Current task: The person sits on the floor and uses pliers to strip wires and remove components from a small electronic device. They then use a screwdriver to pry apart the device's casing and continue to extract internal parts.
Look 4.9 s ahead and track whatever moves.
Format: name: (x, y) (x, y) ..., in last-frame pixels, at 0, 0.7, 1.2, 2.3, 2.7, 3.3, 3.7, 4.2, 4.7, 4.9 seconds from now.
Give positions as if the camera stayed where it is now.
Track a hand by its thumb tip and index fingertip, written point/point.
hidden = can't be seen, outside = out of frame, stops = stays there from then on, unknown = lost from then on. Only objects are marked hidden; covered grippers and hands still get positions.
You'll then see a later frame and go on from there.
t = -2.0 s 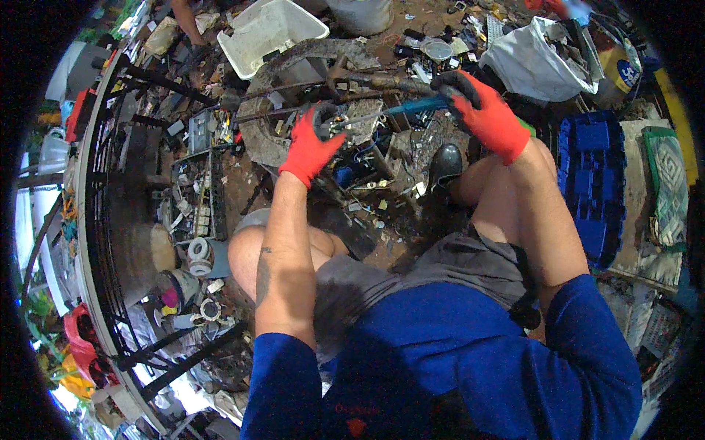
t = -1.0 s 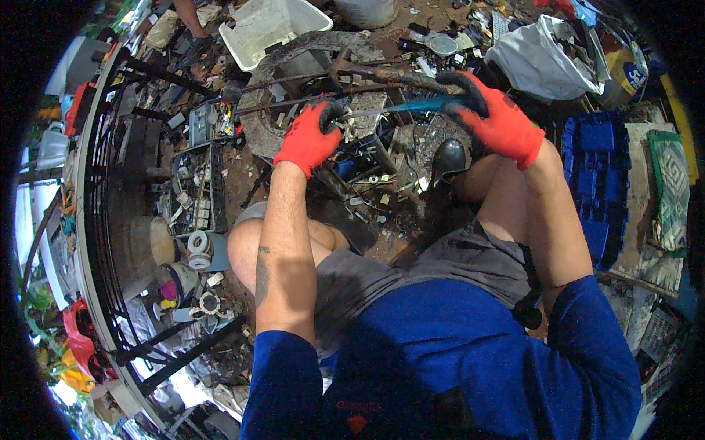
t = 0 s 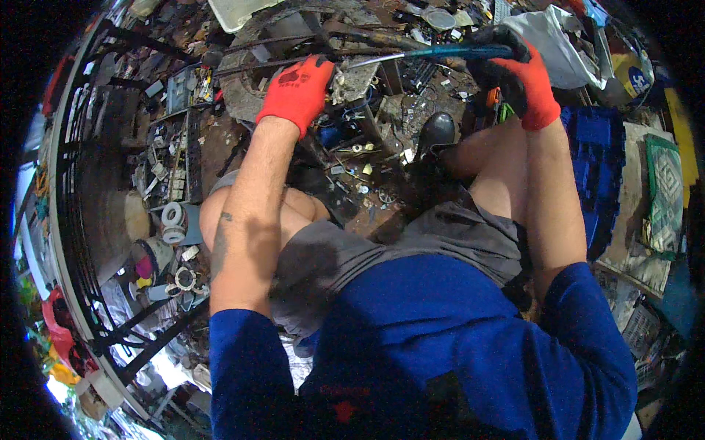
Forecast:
blue-handled screwdriver: (430, 52) (432, 53) (435, 106) (403, 97) (400, 94) (393, 106) (403, 101) (397, 95) (393, 83) (398, 81)
left hand: (318, 87)/(325, 67) (309, 89)/(311, 61) (334, 107)/(310, 68) (341, 100)/(313, 65) (343, 99)/(310, 63) (349, 95)/(315, 62) (348, 94)/(314, 60) (348, 90)/(312, 58) stops
right hand: (490, 56)/(483, 34) (477, 59)/(464, 36) (470, 125)/(469, 98) (447, 114)/(448, 92) (456, 101)/(449, 89) (440, 140)/(427, 132) (435, 116)/(435, 96) (425, 126)/(429, 98) (421, 92)/(405, 73) (426, 88)/(414, 67)

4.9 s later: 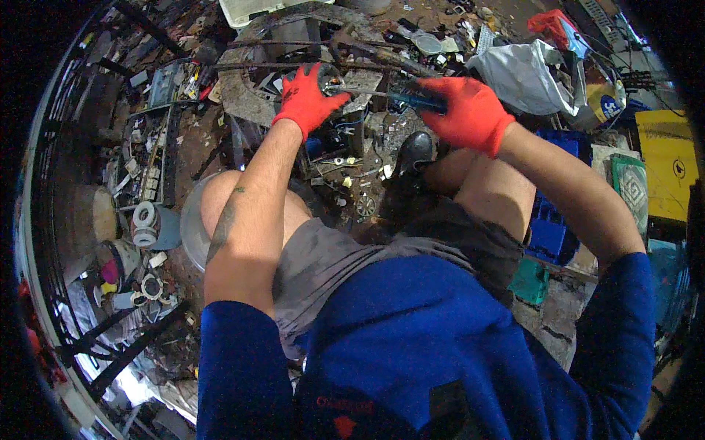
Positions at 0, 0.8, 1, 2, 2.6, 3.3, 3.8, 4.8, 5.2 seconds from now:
left hand: (349, 96)/(316, 61) (347, 94)/(318, 61) (347, 94)/(315, 59) (346, 95)/(316, 63) (352, 93)/(322, 61) (346, 93)/(313, 62) (347, 95)/(312, 63) (346, 99)/(314, 62) (331, 92)/(326, 65)
right hand: (431, 107)/(422, 86) (442, 108)/(427, 105) (431, 108)/(419, 84) (448, 121)/(432, 112) (443, 95)/(436, 94) (442, 105)/(435, 82) (435, 103)/(431, 78) (432, 98)/(433, 73) (434, 103)/(437, 83)

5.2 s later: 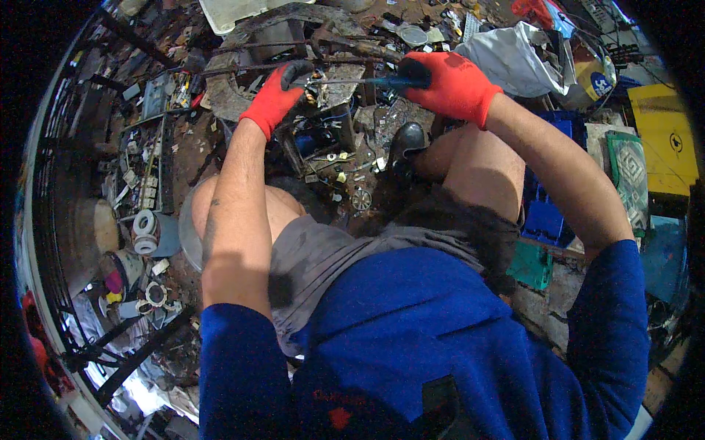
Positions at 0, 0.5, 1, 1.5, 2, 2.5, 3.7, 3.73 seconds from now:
blue-handled screwdriver: (382, 81) (376, 84) (378, 82) (380, 82) (396, 60) (356, 65) (319, 77) (316, 77)
left hand: (308, 90)/(302, 64) (302, 92)/(298, 65) (301, 93)/(295, 66) (303, 88)/(297, 67) (293, 99)/(298, 76) (289, 95)/(294, 72) stops
right hand: (409, 88)/(411, 68) (404, 95)/(402, 70) (410, 93)/(401, 65) (411, 99)/(396, 76) (426, 72)/(427, 48) (368, 83)/(377, 76) (319, 93)/(327, 96) (318, 95)/(325, 98)

